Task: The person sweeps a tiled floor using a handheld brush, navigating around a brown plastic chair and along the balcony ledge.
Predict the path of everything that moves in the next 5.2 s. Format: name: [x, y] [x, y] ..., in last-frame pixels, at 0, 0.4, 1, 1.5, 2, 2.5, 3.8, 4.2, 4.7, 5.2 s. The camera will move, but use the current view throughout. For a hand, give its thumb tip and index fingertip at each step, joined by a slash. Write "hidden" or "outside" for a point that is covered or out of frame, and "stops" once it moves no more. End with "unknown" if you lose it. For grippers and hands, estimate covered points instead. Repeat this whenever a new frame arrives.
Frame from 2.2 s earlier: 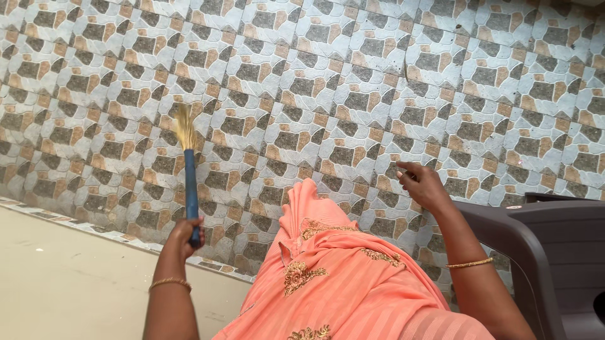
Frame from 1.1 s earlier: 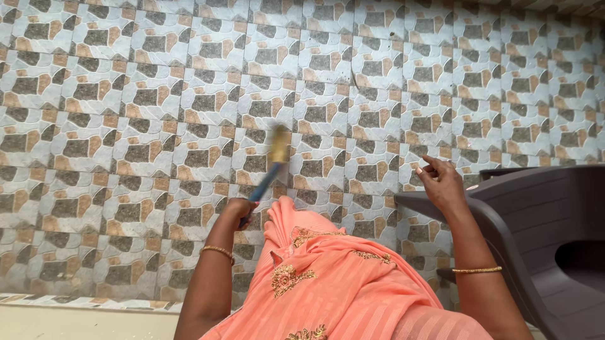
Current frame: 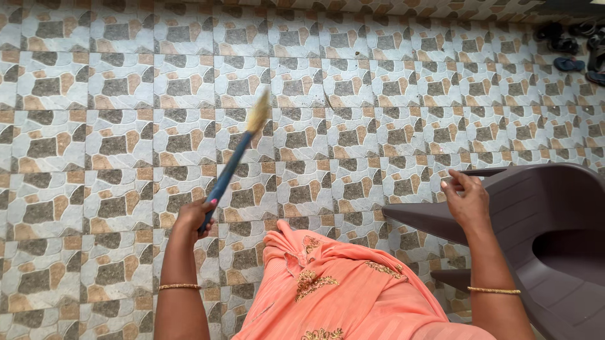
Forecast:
straw hand broom with blue handle: [238, 153] [286, 142] [356, 105] [296, 130] [316, 116] [359, 116] [396, 133] [371, 166] [387, 139] [433, 148]
left hand: [213, 203]/[214, 200] [268, 175]/[268, 181] [314, 137]/[320, 142] [254, 141]/[256, 141] [274, 140]/[277, 139] [290, 137]/[293, 137] [320, 124]/[323, 128] [322, 120]/[324, 124] [328, 120]/[331, 125] [322, 121]/[326, 126]
right hand: [443, 184]/[451, 171] [428, 179]/[435, 167] [344, 139]/[342, 141] [313, 152]/[314, 153] [328, 157]/[328, 152] [352, 163]/[354, 158] [387, 173]/[389, 171] [404, 185]/[402, 187] [406, 177]/[405, 174] [415, 187]/[417, 187]

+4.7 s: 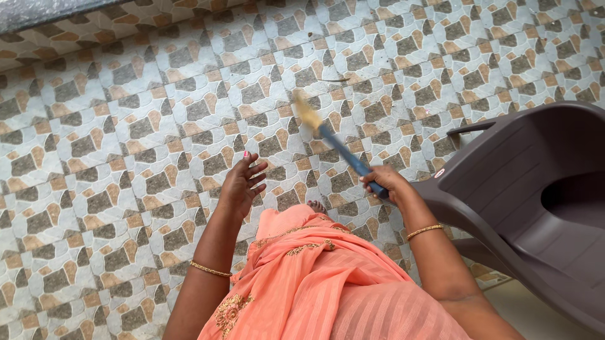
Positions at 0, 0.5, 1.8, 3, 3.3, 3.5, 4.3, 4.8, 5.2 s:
straw hand broom with blue handle: [336, 143] [391, 136] [351, 118] [284, 149] [360, 124] [333, 102] [268, 114] [301, 109] [265, 113]
left hand: [246, 156]/[258, 156] [241, 158]/[253, 158] [214, 180]/[226, 176] [232, 165]/[241, 162] [221, 179]/[231, 176] [232, 171]/[241, 168] [213, 173]/[225, 171] [197, 195]/[209, 190] [205, 172]/[218, 170]
right hand: [364, 180]/[364, 175] [381, 183]/[385, 181] [341, 146]/[344, 144] [317, 165]/[318, 167] [351, 148]/[353, 148] [335, 154]/[339, 146] [289, 160]/[288, 149] [290, 152]/[294, 150] [286, 132]/[290, 135]

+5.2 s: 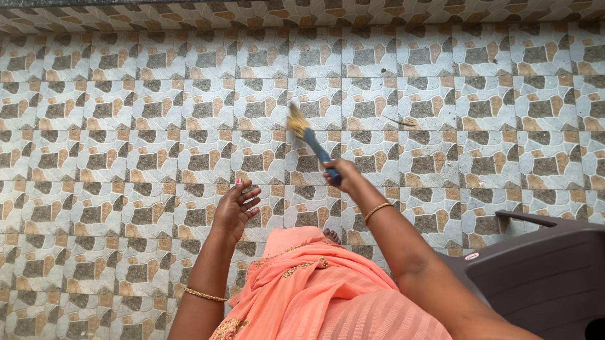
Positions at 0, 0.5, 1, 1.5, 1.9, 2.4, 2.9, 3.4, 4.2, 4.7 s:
straw hand broom with blue handle: [313, 142] [371, 121] [403, 149] [389, 146] [335, 88] [222, 132] [291, 113] [281, 124] [281, 105] [233, 95]
left hand: [239, 183]/[251, 183] [250, 178]/[261, 179] [257, 169]/[266, 170] [274, 133]/[282, 137] [303, 132]/[308, 149] [228, 168]/[228, 174] [250, 147]/[249, 152] [263, 142]/[261, 146] [238, 127]/[239, 132] [225, 116]/[225, 122]
right hand: [326, 165]/[329, 169] [351, 182]/[368, 165] [384, 175]/[387, 175] [396, 160]/[396, 164] [306, 144]/[308, 139] [358, 122]/[358, 113] [385, 120]/[390, 112] [399, 132]/[408, 125] [400, 124]/[409, 116] [400, 126]/[411, 119]

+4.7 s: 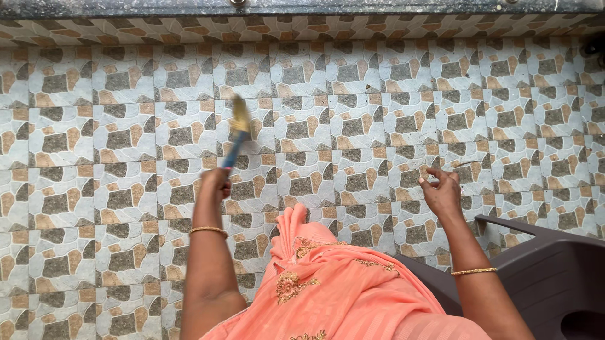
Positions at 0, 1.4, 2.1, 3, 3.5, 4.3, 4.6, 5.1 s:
straw hand broom with blue handle: [235, 145] [217, 123] [241, 115] [308, 101] [361, 110] [380, 98] [351, 120] [379, 94]
left hand: [229, 169]/[229, 175] [209, 152]/[209, 158] [232, 140]/[231, 145] [273, 116]/[273, 121] [279, 116]/[264, 120] [300, 110]/[293, 111] [308, 104]/[298, 107] [321, 104]/[310, 106]
right hand: [420, 180]/[428, 171] [434, 188]/[443, 180] [416, 176]/[425, 167] [303, 141]/[304, 141] [342, 135]/[344, 136] [360, 138]/[363, 136] [368, 140]/[369, 142] [375, 142]/[377, 135]

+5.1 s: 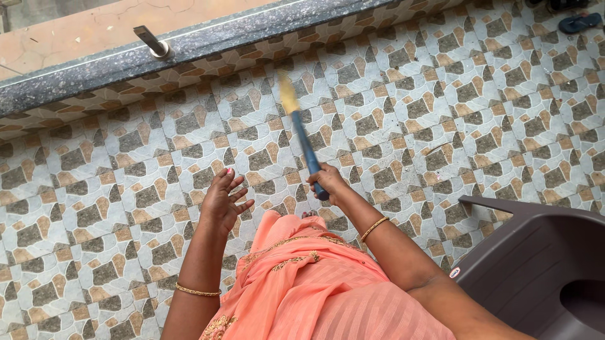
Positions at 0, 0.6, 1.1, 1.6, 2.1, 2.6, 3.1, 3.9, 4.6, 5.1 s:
straw hand broom with blue handle: [301, 131] [356, 111] [422, 87] [392, 106] [376, 107] [284, 125] [308, 130] [388, 96] [358, 112] [390, 112]
left hand: [230, 171]/[228, 169] [215, 180]/[213, 177] [184, 193]/[178, 196] [203, 185]/[197, 189] [204, 176]/[198, 178] [204, 175]/[199, 178] [201, 182]/[198, 184] [188, 186]/[185, 189] [194, 176]/[188, 180] [180, 191]/[176, 194]
right hand: [309, 180]/[312, 170] [354, 151]/[357, 145] [410, 121]/[415, 119] [422, 152]/[425, 138] [405, 148]/[407, 133] [314, 164]/[312, 152] [317, 173]/[318, 167] [381, 145]/[388, 134] [379, 170]/[388, 153] [400, 150]/[402, 147]

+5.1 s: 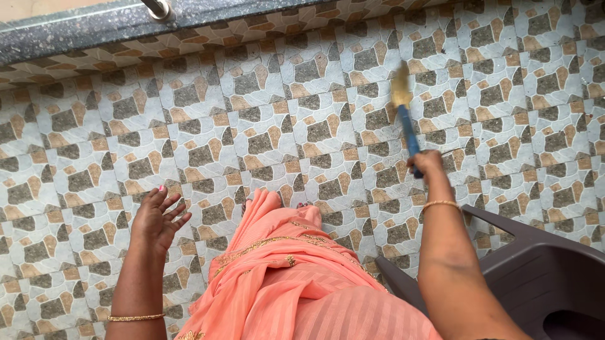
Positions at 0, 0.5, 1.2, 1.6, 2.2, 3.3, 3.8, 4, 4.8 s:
straw hand broom with blue handle: [406, 119] [408, 121] [366, 138] [385, 127] [269, 127] [287, 115] [171, 186] [147, 190] [103, 212]
left hand: [164, 189]/[161, 188] [182, 182]/[176, 182] [172, 185]/[168, 186] [179, 178]/[176, 179] [211, 169]/[199, 168] [223, 169]/[228, 170] [196, 192]/[199, 193] [155, 220]/[168, 220] [136, 270]/[125, 270]
right hand: [409, 163]/[412, 159] [426, 188]/[432, 169] [380, 199]/[385, 182] [383, 174]/[380, 168] [284, 160]/[286, 160] [273, 180]/[280, 169] [204, 219]/[191, 208] [217, 199]/[209, 186] [246, 138]/[249, 123]

